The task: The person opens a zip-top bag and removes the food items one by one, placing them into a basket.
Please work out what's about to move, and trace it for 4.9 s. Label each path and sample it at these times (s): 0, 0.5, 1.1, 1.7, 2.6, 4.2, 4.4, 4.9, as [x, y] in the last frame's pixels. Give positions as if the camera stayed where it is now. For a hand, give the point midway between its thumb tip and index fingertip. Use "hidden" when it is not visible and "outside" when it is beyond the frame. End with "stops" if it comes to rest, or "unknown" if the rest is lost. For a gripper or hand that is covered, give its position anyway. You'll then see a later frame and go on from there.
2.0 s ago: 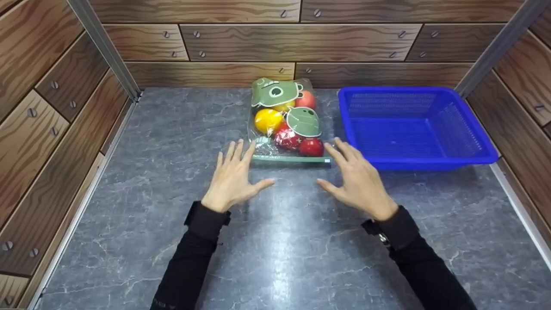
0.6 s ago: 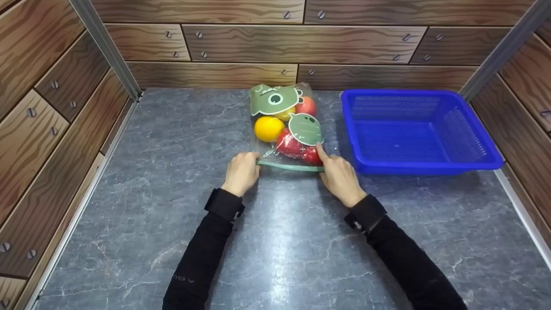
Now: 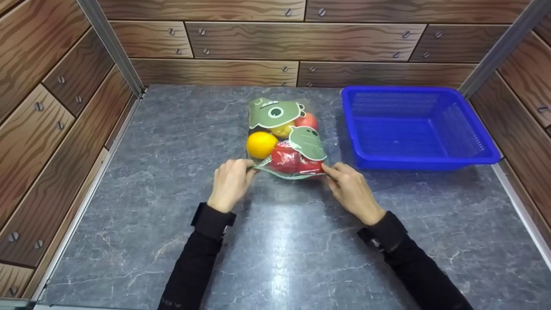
clear zip-top bag with green print: [285, 139] [290, 156] [307, 177] [307, 187] [304, 192] [305, 194] [308, 191] [311, 189]
red bell pepper: [286, 157] [290, 169] [303, 181] [305, 187] [306, 188] [299, 183] [301, 182] [306, 178]
pale white cabbage: hidden hidden [327, 192] [327, 213] [339, 202] [331, 203] [334, 203] [338, 200]
orange: [262, 145] [263, 164] [268, 189] [273, 208] [283, 215] [272, 210] [270, 210] [275, 208]
red tomato: [311, 165] [323, 173] [345, 177] [343, 192] [322, 197] [299, 217] [301, 217] [306, 214]
pinkish-red peach: [307, 122] [309, 137] hidden hidden hidden hidden hidden hidden
yellow fruit: [282, 130] [282, 145] hidden hidden hidden hidden hidden hidden
left hand: [269, 173] [265, 180] [265, 170] [263, 166] [319, 167] [300, 169] [287, 168] [259, 165]
right hand: [332, 175] [350, 178] [383, 166] [383, 162] [358, 166] [379, 160] [383, 159] [394, 155]

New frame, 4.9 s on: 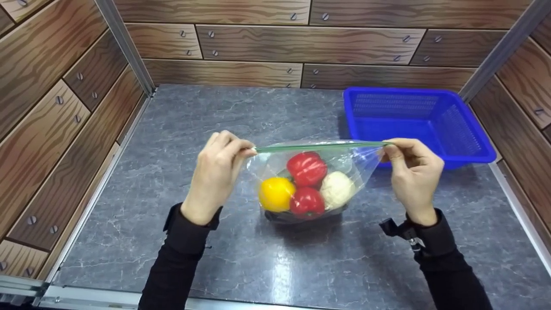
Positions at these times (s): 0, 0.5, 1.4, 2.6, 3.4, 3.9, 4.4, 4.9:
clear zip-top bag with green print: [311, 177] [312, 177] [305, 177] [307, 185] [311, 188] [309, 189] [302, 171] [305, 178]
red bell pepper: [307, 168] [309, 167] [304, 169] [305, 177] [314, 184] [314, 182] [305, 161] [305, 170]
pale white cabbage: [337, 189] [338, 189] [334, 198] [332, 205] [339, 202] [341, 196] [329, 174] hidden
orange: [277, 194] [279, 192] [278, 193] [280, 196] [281, 202] [282, 202] [274, 183] [275, 183]
red tomato: [307, 202] [307, 201] [306, 203] [307, 209] [302, 227] [303, 229] [297, 205] [291, 202]
left hand: [263, 155] [261, 151] [261, 153] [301, 159] [299, 146] [302, 152] [298, 140] [300, 148]
right hand: [390, 148] [399, 141] [315, 149] [314, 166] [315, 225] [312, 219] [306, 193] [313, 187]

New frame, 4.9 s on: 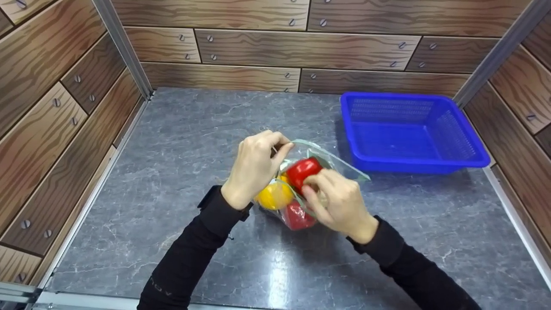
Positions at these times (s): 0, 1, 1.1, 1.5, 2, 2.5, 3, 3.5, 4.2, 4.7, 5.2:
red bell pepper: [303, 174] [288, 172] [290, 172] [311, 192] [356, 122] [365, 112] [363, 125] stops
right hand: [311, 191] [293, 171] [294, 172] [317, 199] [358, 134] [367, 118] [364, 135] [369, 122] [340, 170] [313, 194] [314, 201]

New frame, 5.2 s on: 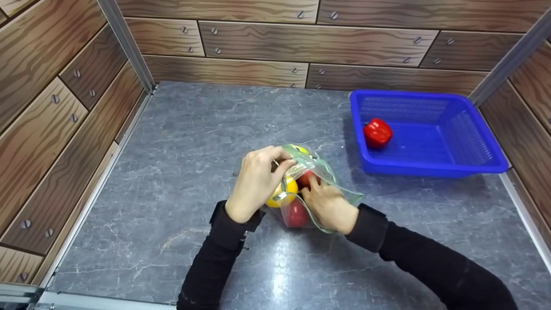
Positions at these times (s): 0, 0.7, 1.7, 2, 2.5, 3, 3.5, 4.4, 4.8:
pale white cabbage: [313, 198] [313, 194] [380, 134] [380, 139] [387, 150] [384, 154] stops
orange: [282, 193] [282, 193] [282, 193] [282, 193] [282, 193] [282, 193] [282, 193] [282, 193] [266, 201]
right hand: [321, 204] [323, 193] [379, 142] [379, 144] [388, 155] [377, 145] [355, 168] [285, 198] [273, 196]

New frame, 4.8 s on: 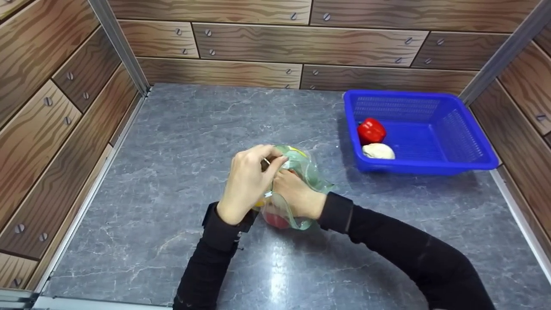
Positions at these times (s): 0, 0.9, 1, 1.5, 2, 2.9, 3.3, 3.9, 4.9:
orange: [262, 201] [286, 190] [291, 195] [342, 171] [376, 125] [410, 149] [410, 151] [436, 143] [436, 143]
right hand: [269, 196] [289, 198] [293, 202] [340, 178] [375, 131] [406, 155] [405, 152] [358, 154] [288, 210]

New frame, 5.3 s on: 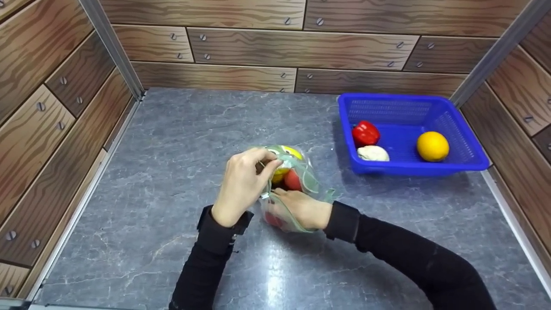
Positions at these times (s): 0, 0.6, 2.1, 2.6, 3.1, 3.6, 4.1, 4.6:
red tomato: [275, 216] [285, 195] [389, 135] [399, 154] stops
right hand: [282, 217] [288, 202] [388, 143] [400, 158] [388, 145] [334, 179] [286, 194] [277, 180]

